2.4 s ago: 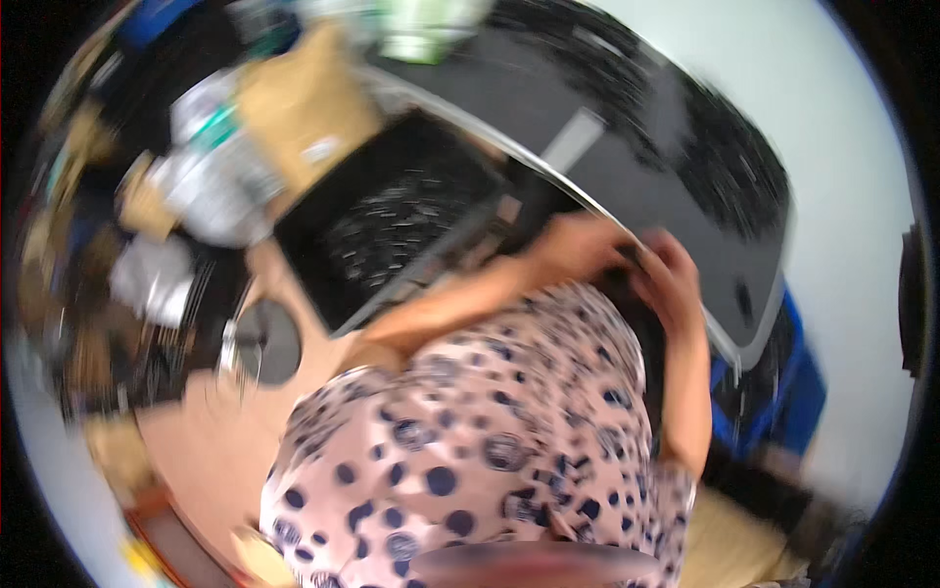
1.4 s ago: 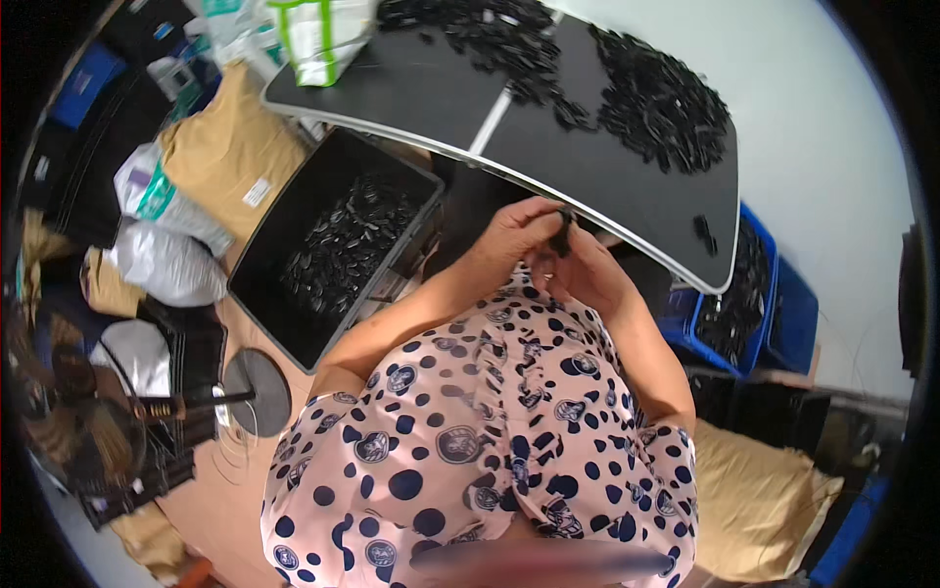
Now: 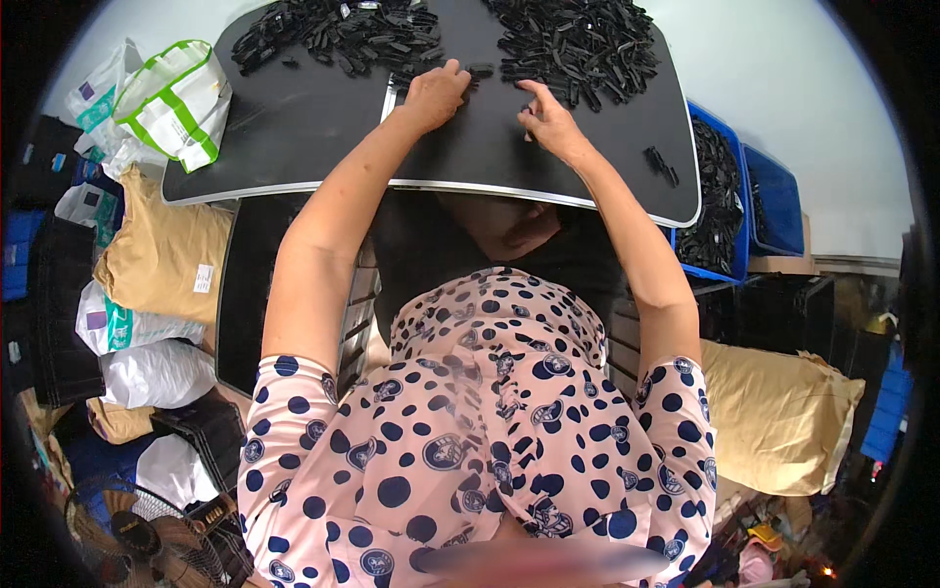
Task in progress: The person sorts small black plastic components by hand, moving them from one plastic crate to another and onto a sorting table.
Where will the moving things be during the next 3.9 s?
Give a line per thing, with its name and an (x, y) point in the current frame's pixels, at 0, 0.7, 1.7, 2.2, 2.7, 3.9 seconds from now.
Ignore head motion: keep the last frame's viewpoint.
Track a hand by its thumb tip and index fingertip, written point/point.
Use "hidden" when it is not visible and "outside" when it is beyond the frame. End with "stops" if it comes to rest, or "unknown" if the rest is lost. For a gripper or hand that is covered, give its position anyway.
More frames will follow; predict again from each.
black plastic clip body: (468, 84) (526, 171) (514, 181) hidden hidden hidden
black plastic clip lever: (527, 112) (544, 176) (526, 194) hidden hidden hidden
black plastic clip body: hidden (465, 84) (465, 84) (465, 84) (472, 93) (526, 220)
black plastic clip lever: hidden hidden hidden hidden (571, 98) (539, 204)
left hand: (458, 99)/(461, 82) (521, 181)/(527, 161) (507, 178)/(511, 167) (470, 101)/(470, 102) (460, 96)/(462, 83) (521, 207)/(526, 188)
right hand: (518, 114)/(519, 95) (553, 175)/(548, 169) (529, 171)/(494, 194) (537, 119)/(546, 113) (576, 101)/(572, 88) (548, 201)/(550, 203)

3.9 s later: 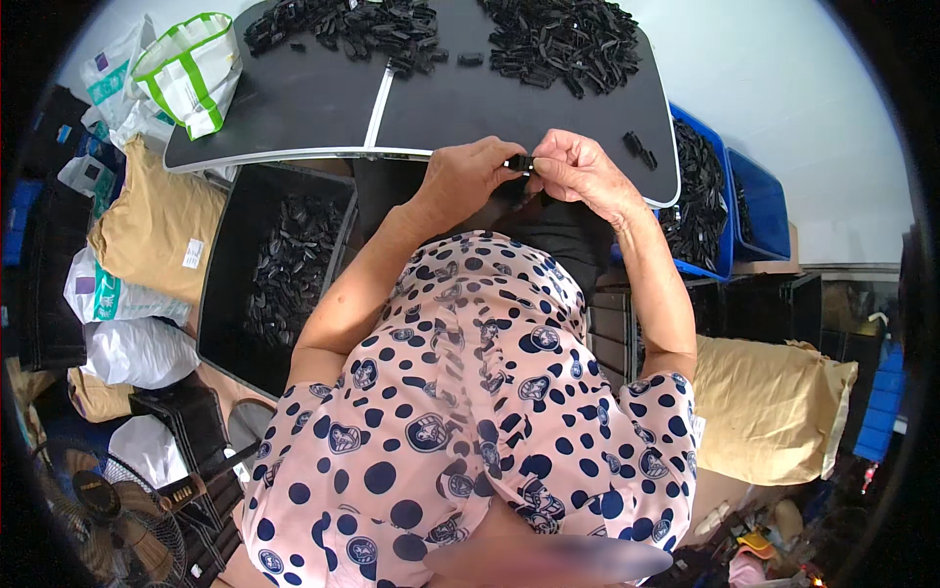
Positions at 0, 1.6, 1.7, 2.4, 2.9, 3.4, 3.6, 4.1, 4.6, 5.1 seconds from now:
black plastic clip body: hidden (399, 72) (400, 71) (453, 107) (484, 151) (485, 176) (495, 158) (485, 123) hidden hidden
black plastic clip lever: hidden hidden hidden (561, 86) (500, 148) (497, 179) (501, 166) hidden hidden hidden
black plastic clip body: (470, 59) (470, 59) (470, 59) (470, 59) (470, 59) (470, 59) (470, 59) (470, 59) (475, 70) (500, 106)
black plastic clip lever: hidden hidden hidden hidden hidden hidden hidden hidden (526, 85) (536, 103)
left hand: (511, 171)/(516, 152) (396, 86)/(401, 66) (397, 83)/(402, 64) (455, 117)/(452, 105) (484, 163)/(484, 142) (482, 181)/(484, 164) (490, 159)/(494, 144) (481, 94)/(497, 104) (471, 74)/(468, 64) (509, 119)/(507, 98)
right hand: (537, 162)/(539, 165) (528, 126)/(526, 127) (543, 120)/(543, 121) (554, 91)/(554, 78) (513, 145)/(516, 141) (503, 172)/(505, 174) (506, 148)/(484, 161) (495, 113)/(479, 132) (542, 97)/(536, 86) (550, 103)/(551, 96)

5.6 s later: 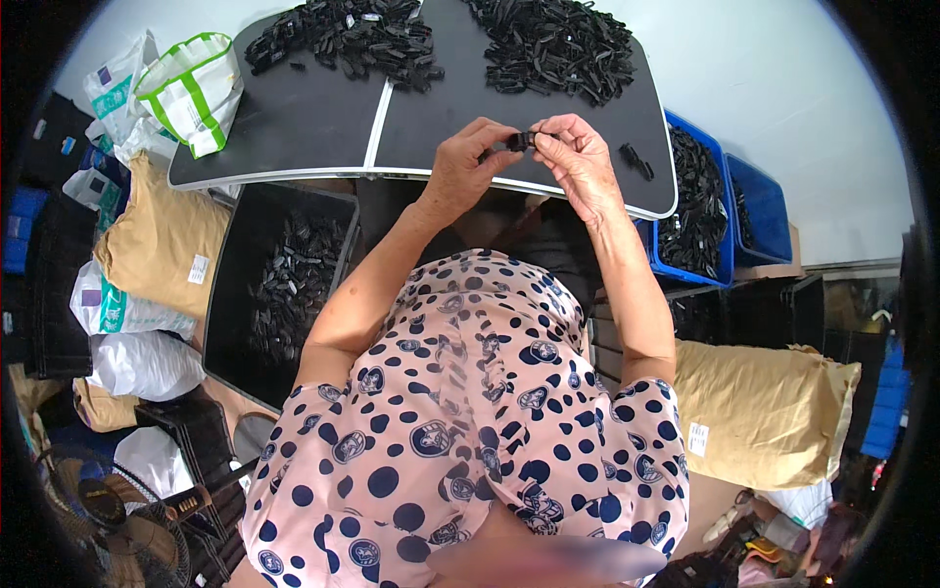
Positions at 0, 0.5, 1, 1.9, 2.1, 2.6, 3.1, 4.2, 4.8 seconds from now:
black plastic clip body: (513, 143) (508, 173) (499, 168) hidden hidden hidden hidden hidden hidden
black plastic clip lever: (530, 140) (522, 175) (508, 179) hidden hidden hidden hidden hidden hidden
black plastic clip body: hidden hidden hidden (429, 87) (438, 105) (479, 116) (506, 147) (449, 168) (373, 200)
black plastic clip lever: hidden hidden hidden (515, 96) (526, 99) (521, 132) (522, 147) (463, 180) hidden
left hand: (514, 155)/(514, 134) (507, 183)/(510, 166) (492, 169)/(499, 156) (417, 94)/(420, 82) (426, 109)/(426, 101) (478, 120)/(482, 113) (504, 157)/(509, 139) (448, 177)/(451, 168) (386, 201)/(398, 183)
right hand: (545, 136)/(546, 126) (528, 174)/(532, 175) (511, 159)/(484, 171) (524, 99)/(522, 89) (529, 106)/(532, 99) (529, 136)/(527, 127) (534, 144)/(528, 139) (459, 159)/(451, 171) (380, 207)/(375, 220)

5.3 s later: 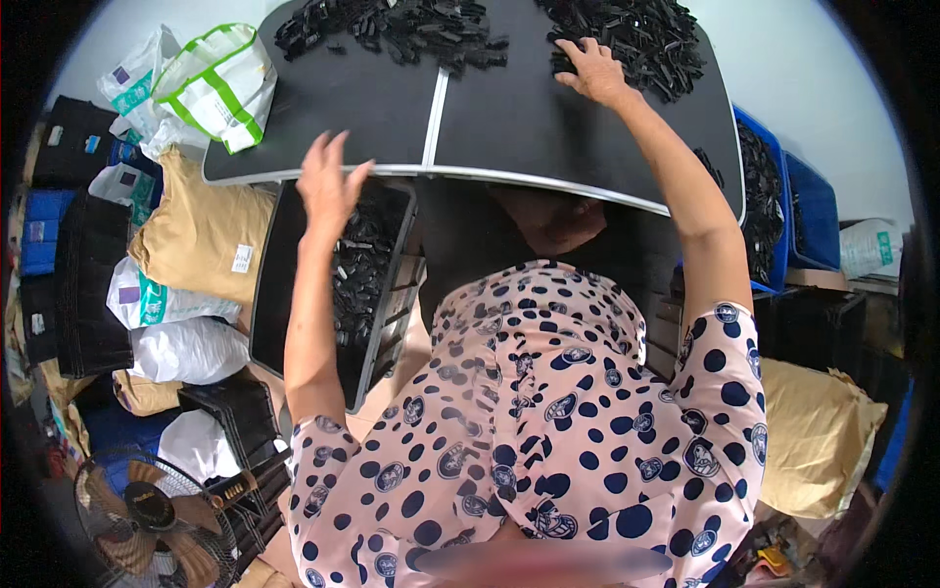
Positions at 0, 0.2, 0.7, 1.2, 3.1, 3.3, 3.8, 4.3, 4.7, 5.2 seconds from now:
black plastic clip body: hidden hidden hidden (521, 127) (548, 169) (558, 176) (559, 204) (565, 215) (570, 226) (572, 242)
black plastic clip lever: hidden hidden hidden hidden (623, 130) (616, 156) (603, 215) (592, 224) (588, 230) (586, 246)
left hand: (370, 163)/(346, 133) (459, 85)/(446, 50) (516, 83)/(504, 57) (487, 106)/(487, 81) (551, 182)/(551, 169) (561, 192)/(560, 174) (559, 223)/(561, 202) (560, 229)/(567, 208) (563, 237)/(572, 218) (568, 251)/(574, 235)
right hand: (558, 78)/(556, 43) (568, 85)/(565, 56) (591, 111)/(596, 88) (609, 117)/(610, 105) (620, 130)/(621, 108) (619, 161)/(618, 140) (612, 220)/(602, 195) (612, 228)/(606, 211) (606, 229)/(599, 219) (592, 246)/(593, 246)

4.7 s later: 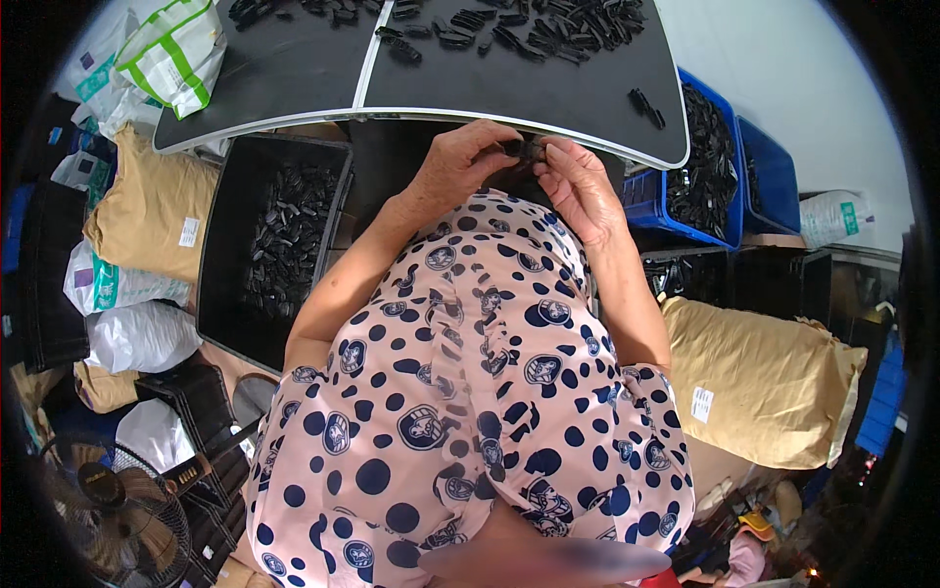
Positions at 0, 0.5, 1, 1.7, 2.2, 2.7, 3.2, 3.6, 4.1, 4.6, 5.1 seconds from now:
black plastic clip body: (515, 148) (518, 164) (532, 162) hidden hidden hidden hidden hidden hidden hidden hidden
black plastic clip lever: (535, 151) (533, 167) (541, 172) hidden hidden hidden hidden hidden hidden hidden hidden
black plastic clip body: (485, 46) (485, 46) (485, 46) (485, 46) (489, 46) (499, 74) (501, 90) (506, 121) (520, 148) (518, 134) (442, 121)
black plastic clip lever: hidden hidden hidden hidden (538, 50) (538, 64) (522, 89) (520, 123) (531, 152) (529, 142) hidden
left hand: (508, 158)/(517, 138) (514, 171)/(519, 154) (527, 166)/(530, 152) (483, 48)/(488, 52) (493, 52)/(485, 41) (504, 83)/(501, 70) (502, 102)/(500, 83) (501, 126)/(502, 109) (515, 157)/(519, 139) (512, 149)/(521, 136) (444, 122)/(459, 110)
right hand: (553, 150)/(545, 141) (539, 167)/(540, 169) (547, 152)/(530, 161) (517, 74)/(527, 64) (540, 46)/(539, 29) (552, 60)/(550, 56) (540, 84)/(540, 81) (526, 122)/(533, 135) (535, 154)/(544, 170) (530, 132)/(514, 138) (451, 136)/(435, 152)

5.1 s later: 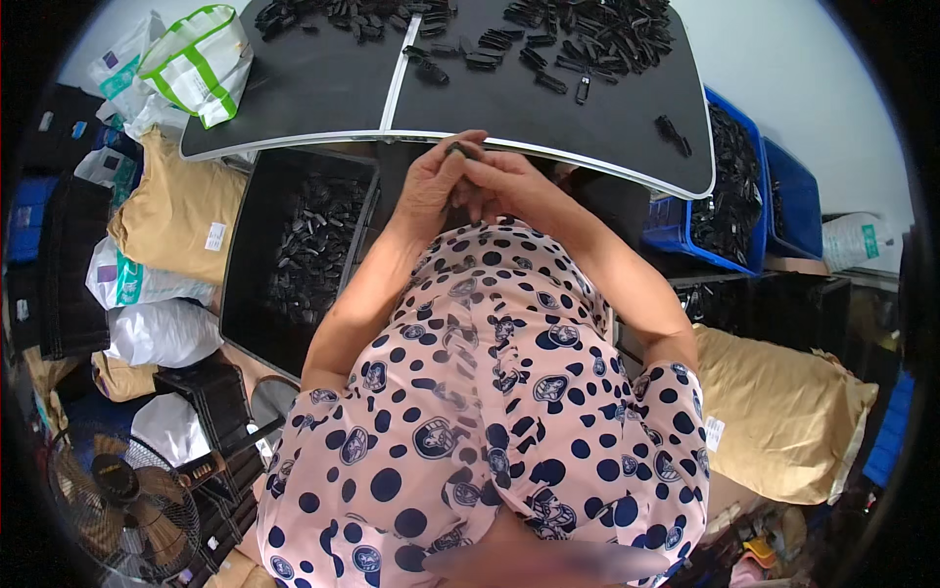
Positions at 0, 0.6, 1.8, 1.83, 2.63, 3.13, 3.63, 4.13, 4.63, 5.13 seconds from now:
black plastic clip body: (432, 73) (432, 73) (507, 126) (508, 127) (518, 177) (531, 155) hidden hidden hidden hidden
black plastic clip lever: (551, 82) (551, 83) (525, 125) (525, 126) (531, 180) (540, 168) hidden hidden hidden hidden
black plastic clip body: hidden hidden (438, 72) (438, 72) (438, 72) (438, 72) (444, 75) (449, 77) (518, 134) (527, 152)
black plastic clip lever: (583, 88) (583, 88) (583, 88) (583, 88) (583, 88) (583, 88) (583, 88) (585, 89) (542, 133) (544, 154)
left hand: (464, 153)/(480, 139) (404, 86)/(412, 63) (504, 141)/(511, 118) (504, 141)/(512, 119) (515, 185)/(523, 166) (522, 153)/(534, 147) (473, 75)/(471, 78) (445, 85)/(439, 76) (520, 148)/(521, 126) (526, 159)/(530, 140)
right hand: (470, 168)/(456, 182) (570, 91)/(573, 78) (536, 135)/(540, 126) (537, 136)/(540, 126) (534, 177)/(537, 177) (548, 152)/(513, 164) (559, 107)/(566, 102) (576, 98)/(586, 86) (564, 131)/(564, 124) (558, 146)/(556, 145)

